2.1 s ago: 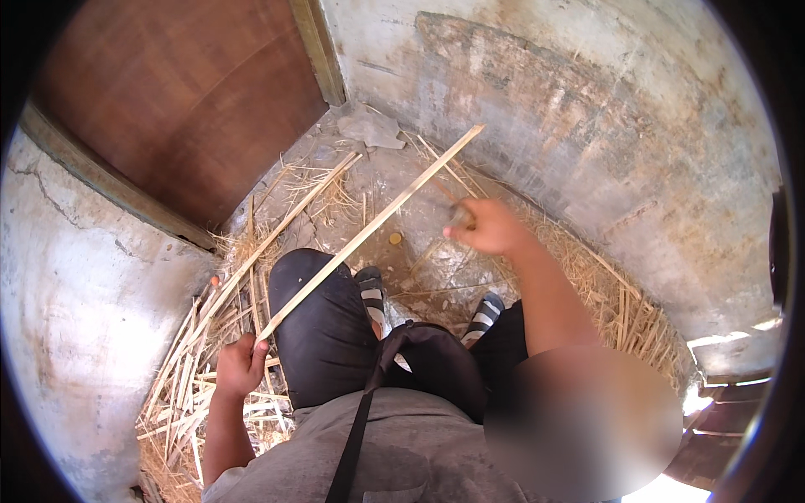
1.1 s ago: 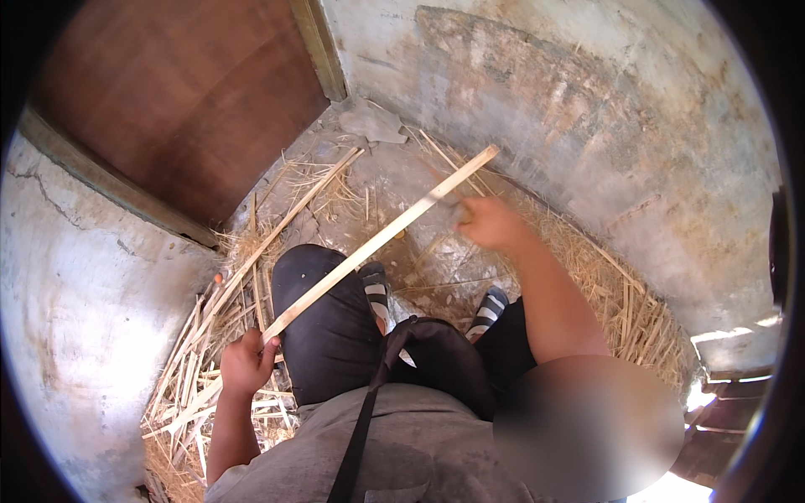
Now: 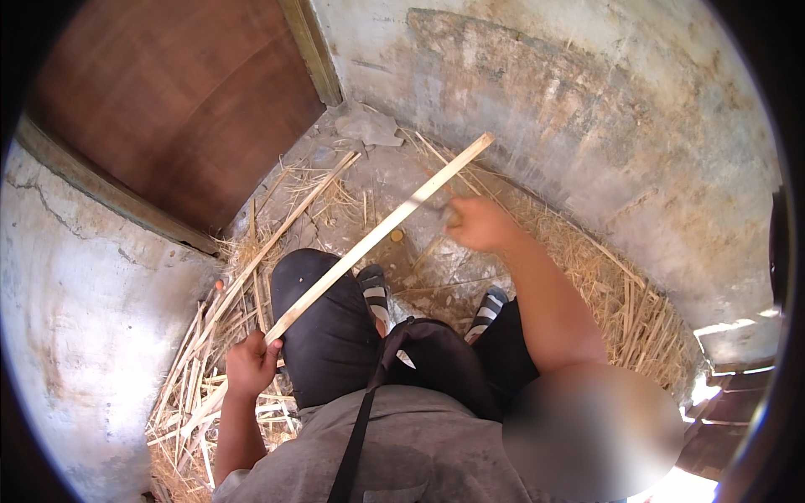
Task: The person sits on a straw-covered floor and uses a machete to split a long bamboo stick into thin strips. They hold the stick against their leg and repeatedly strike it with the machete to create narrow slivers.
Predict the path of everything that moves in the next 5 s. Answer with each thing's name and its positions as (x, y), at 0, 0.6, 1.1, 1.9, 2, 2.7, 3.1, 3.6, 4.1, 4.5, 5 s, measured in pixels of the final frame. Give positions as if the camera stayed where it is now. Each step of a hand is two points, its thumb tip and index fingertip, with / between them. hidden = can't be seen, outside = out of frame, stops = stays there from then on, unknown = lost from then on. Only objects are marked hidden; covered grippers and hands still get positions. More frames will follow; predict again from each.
machete with wooden handle: (413, 201) (399, 206) (389, 218) (411, 193) (365, 242) (418, 185) (385, 230) (390, 233) (357, 252) (379, 223) (395, 207)
left hand: (281, 342)/(261, 353) (277, 342)/(270, 344) (275, 342)/(269, 343) (279, 339)/(271, 343) (278, 337)/(269, 343) (282, 339)/(276, 344) stops
right hand: (449, 236)/(447, 214) (456, 231)/(457, 215) (451, 239)/(449, 220) (443, 227)/(444, 214) (424, 253)/(426, 237) (451, 229)/(451, 218) (437, 248)/(434, 227) (445, 249)/(448, 231) (427, 258)/(424, 241) (427, 248)/(431, 231) (434, 242)/(438, 226)

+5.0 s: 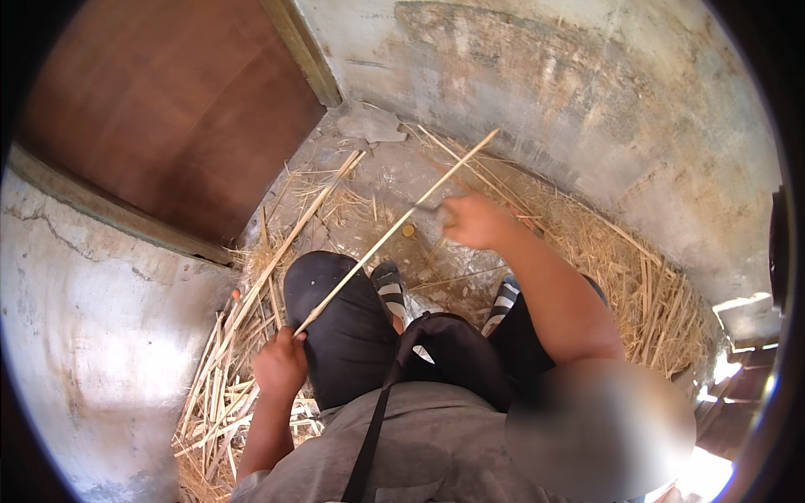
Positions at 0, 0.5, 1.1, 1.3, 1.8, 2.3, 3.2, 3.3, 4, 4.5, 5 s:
long flat bamboo strip: (366, 258) (367, 259) (366, 262) (369, 258) (368, 253) (370, 254) (365, 251) (368, 252) (367, 252) (368, 249) (354, 239)
machete with wooden handle: (402, 202) (403, 207) (375, 237) (451, 161) (444, 166) (454, 156) (437, 175) (453, 155) (386, 217) (385, 215) (388, 204)
right hand: (444, 235)/(447, 218) (444, 236)/(446, 221) (443, 251)/(445, 229) (468, 201)/(475, 192) (467, 210)/(470, 200) (475, 202)/(477, 192) (460, 216)/(461, 199) (474, 203)/(479, 192) (452, 236)/(447, 218) (450, 235)/(447, 215) (445, 233)/(447, 211)

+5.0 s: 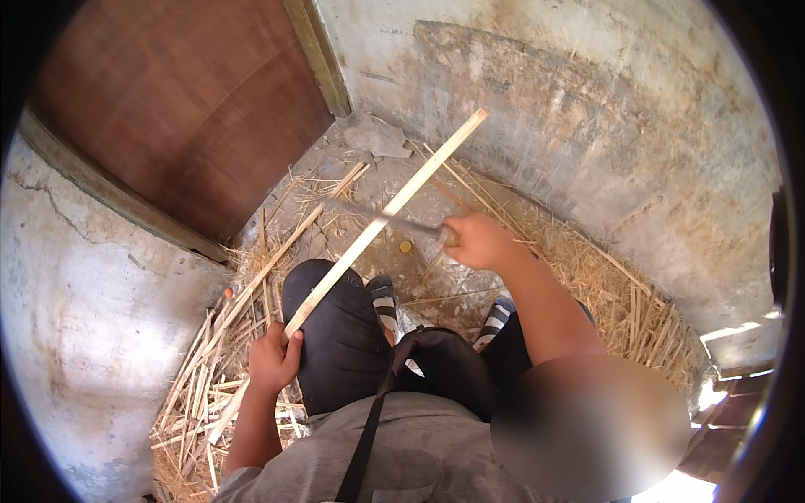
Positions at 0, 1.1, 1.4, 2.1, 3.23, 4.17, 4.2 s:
long flat bamboo strip: (355, 250) (362, 265) (360, 260) (364, 264) (369, 264) (366, 273) (368, 276)
machete with wooden handle: (390, 219) (438, 193) (403, 203) (374, 252) (458, 178) (451, 186) (458, 186)
right hand: (443, 251)/(446, 230) (461, 232)/(464, 215) (444, 247)/(451, 223) (444, 265)/(443, 244) (471, 228)/(475, 218) (467, 233)/(473, 223) (472, 227)/(480, 219)

